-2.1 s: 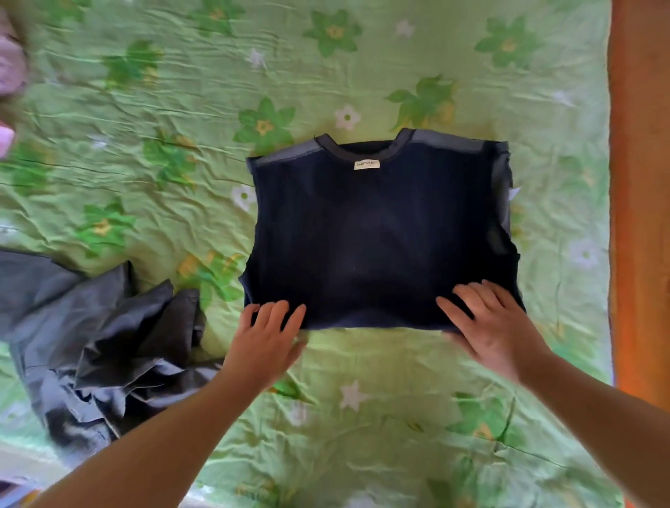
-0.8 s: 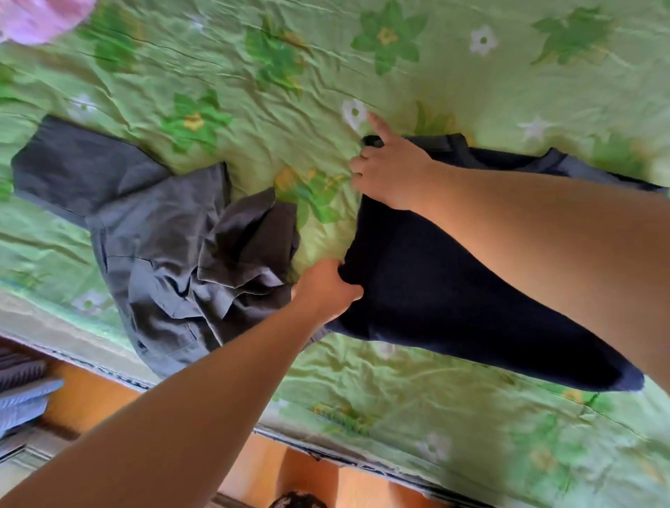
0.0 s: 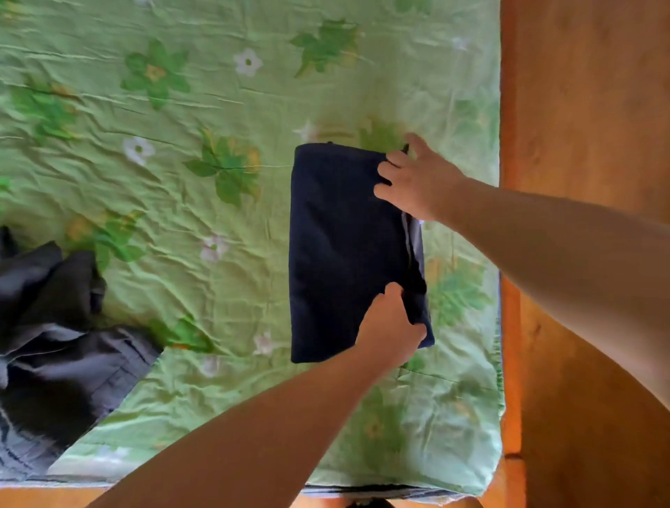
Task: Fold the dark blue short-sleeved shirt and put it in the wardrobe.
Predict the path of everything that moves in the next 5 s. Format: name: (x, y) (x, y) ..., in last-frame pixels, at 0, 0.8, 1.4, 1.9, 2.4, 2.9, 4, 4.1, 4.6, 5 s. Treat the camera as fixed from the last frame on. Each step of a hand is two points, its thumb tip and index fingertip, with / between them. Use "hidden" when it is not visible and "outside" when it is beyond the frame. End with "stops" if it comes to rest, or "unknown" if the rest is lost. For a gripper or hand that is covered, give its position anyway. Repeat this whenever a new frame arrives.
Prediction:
dark blue short-sleeved shirt: (354, 251) (367, 258) (310, 244) (306, 250) (312, 251) (311, 250) (525, 498) hidden hidden hidden
left hand: (416, 325)/(405, 304) (335, 339)/(318, 321) (231, 245)/(190, 207) (234, 265)/(224, 227) (273, 269)/(267, 230) (268, 259)/(254, 221) (292, 392)/(353, 238) unknown
right hand: (419, 189)/(394, 186) (360, 195)/(366, 177) (387, 262)/(392, 242) (379, 243)/(394, 204) (356, 254)/(373, 215) (341, 244)/(352, 206) outside unknown

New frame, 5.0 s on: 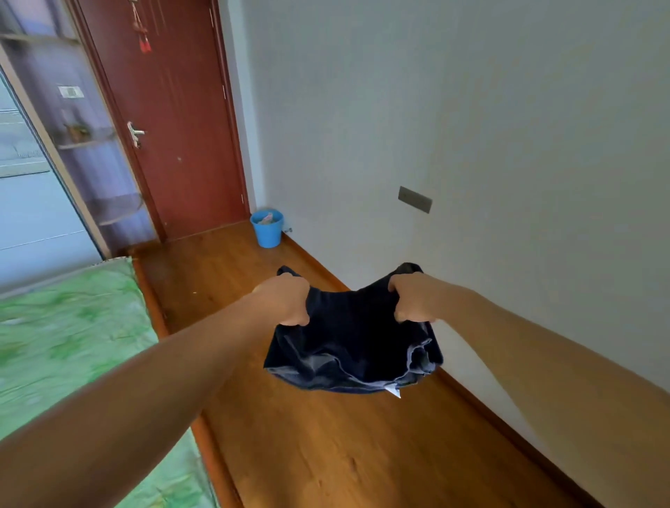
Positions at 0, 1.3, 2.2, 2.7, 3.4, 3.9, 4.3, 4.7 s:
dark blue short-sleeved shirt: (354, 335) (225, 179) (117, 161) (71, 162) outside outside outside outside
left hand: (303, 317)/(301, 299) (198, 174)/(192, 176) (88, 157)/(88, 162) (46, 161)/(46, 165) outside outside outside outside
right hand: (402, 315)/(396, 300) (240, 164)/(232, 160) (127, 149)/(115, 146) (74, 150)/(58, 149) outside outside outside outside

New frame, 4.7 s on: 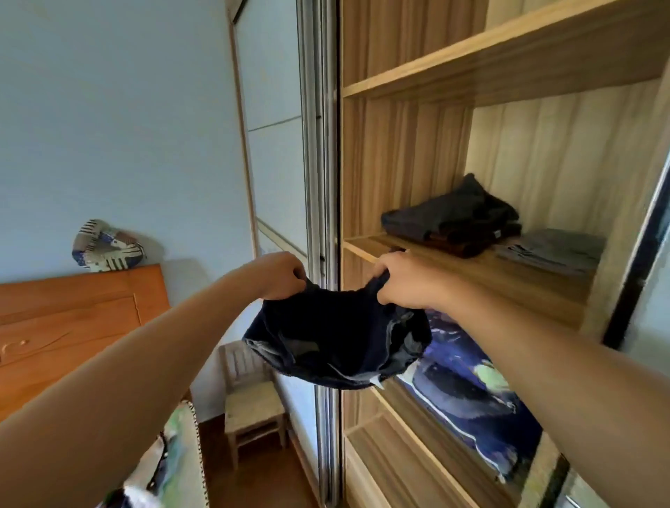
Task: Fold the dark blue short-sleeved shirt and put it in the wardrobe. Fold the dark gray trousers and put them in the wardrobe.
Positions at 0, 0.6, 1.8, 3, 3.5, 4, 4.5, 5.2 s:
dark blue short-sleeved shirt: (338, 333) (428, 237) (442, 199) (450, 218) (438, 193) (434, 190) (416, 195) hidden
left hand: (302, 281)/(303, 283) (403, 200)/(405, 204) (414, 191)/(407, 199) (456, 200)/(458, 199) (442, 200)/(444, 195) (445, 200)/(446, 193) (500, 236)/(503, 238) (478, 365)/(513, 372)
right hand: (380, 298)/(378, 282) (476, 200)/(483, 196) (477, 185)/(481, 175) (463, 196)/(468, 194) (428, 199)/(457, 200) (452, 218)/(476, 214) (508, 243)/(543, 252) (431, 430)/outside

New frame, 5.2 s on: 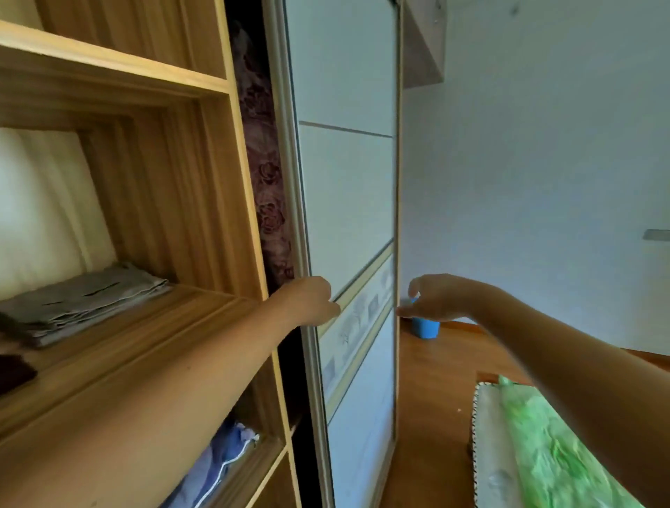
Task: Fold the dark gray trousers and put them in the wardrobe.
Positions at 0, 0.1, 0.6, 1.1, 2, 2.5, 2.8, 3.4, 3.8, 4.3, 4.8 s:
left hand: (339, 303)/(324, 302) (372, 308)/(359, 296) (465, 308)/(453, 308) (474, 277)/(467, 279) (500, 255)/(496, 257) (516, 248)/(514, 249) (519, 245)/(518, 246) (609, 251)/(614, 252) outside outside outside
right hand: (395, 308)/(412, 296) (440, 316)/(457, 303) (543, 316)/(561, 306) (524, 281)/(535, 277) (539, 262)/(551, 261) (545, 253)/(557, 255) (544, 250)/(556, 252) (632, 259)/(648, 265) outside outside outside

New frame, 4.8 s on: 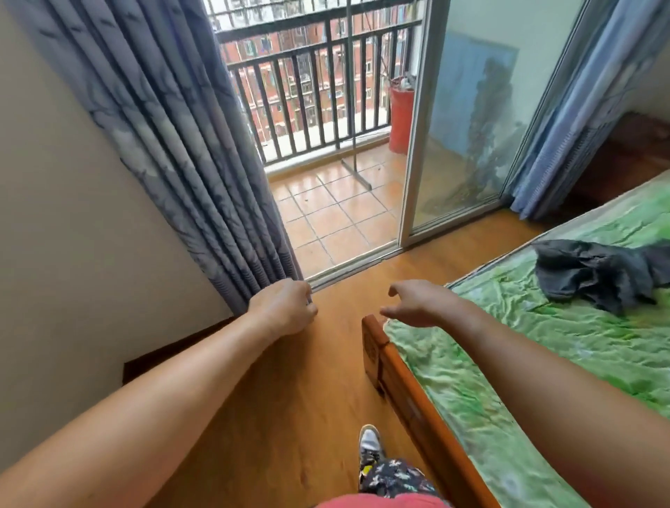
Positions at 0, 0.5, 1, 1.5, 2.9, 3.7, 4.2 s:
dark gray trousers: (599, 272) (599, 272) (599, 272) (599, 272) (606, 266) outside outside
left hand: (315, 299)/(311, 296) (355, 185)/(351, 183) (393, 151)/(393, 151) (488, 166)/(493, 167) (555, 251)/(569, 264) outside outside
right hand: (378, 308)/(391, 292) (400, 202)/(413, 201) (425, 165)/(441, 171) (525, 198)/(537, 211) (554, 282)/(558, 284) outside outside

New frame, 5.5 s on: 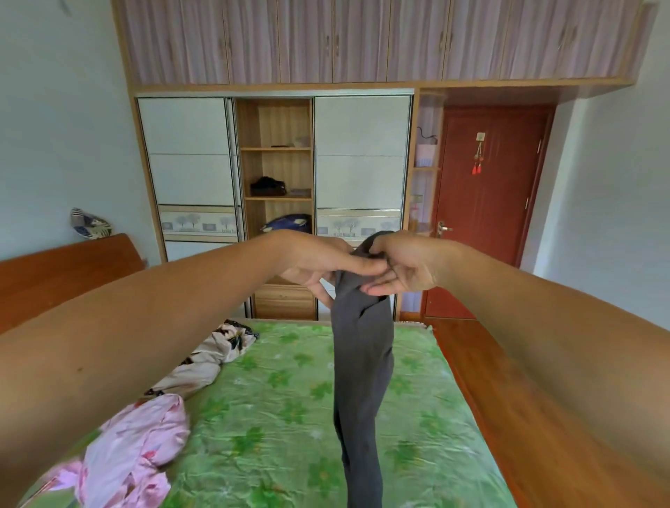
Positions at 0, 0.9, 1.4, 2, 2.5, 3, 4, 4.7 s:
dark gray trousers: (362, 361) (304, 371) (318, 383) (350, 354) (340, 343) (315, 333) (324, 335) (344, 321)
left hand: (381, 275)/(378, 280) (288, 259)/(316, 244) (281, 280)/(300, 253) (338, 245)/(342, 225) (327, 207)/(333, 197) (302, 194)/(310, 182) (318, 203)/(321, 189) (263, 178)/(278, 158)
right hand: (370, 255)/(359, 267) (378, 285)/(386, 277) (372, 282)/(371, 274) (371, 241)/(373, 207) (400, 347)/(409, 347) (393, 332)/(387, 323) (349, 230)/(348, 210) (399, 197)/(386, 181)

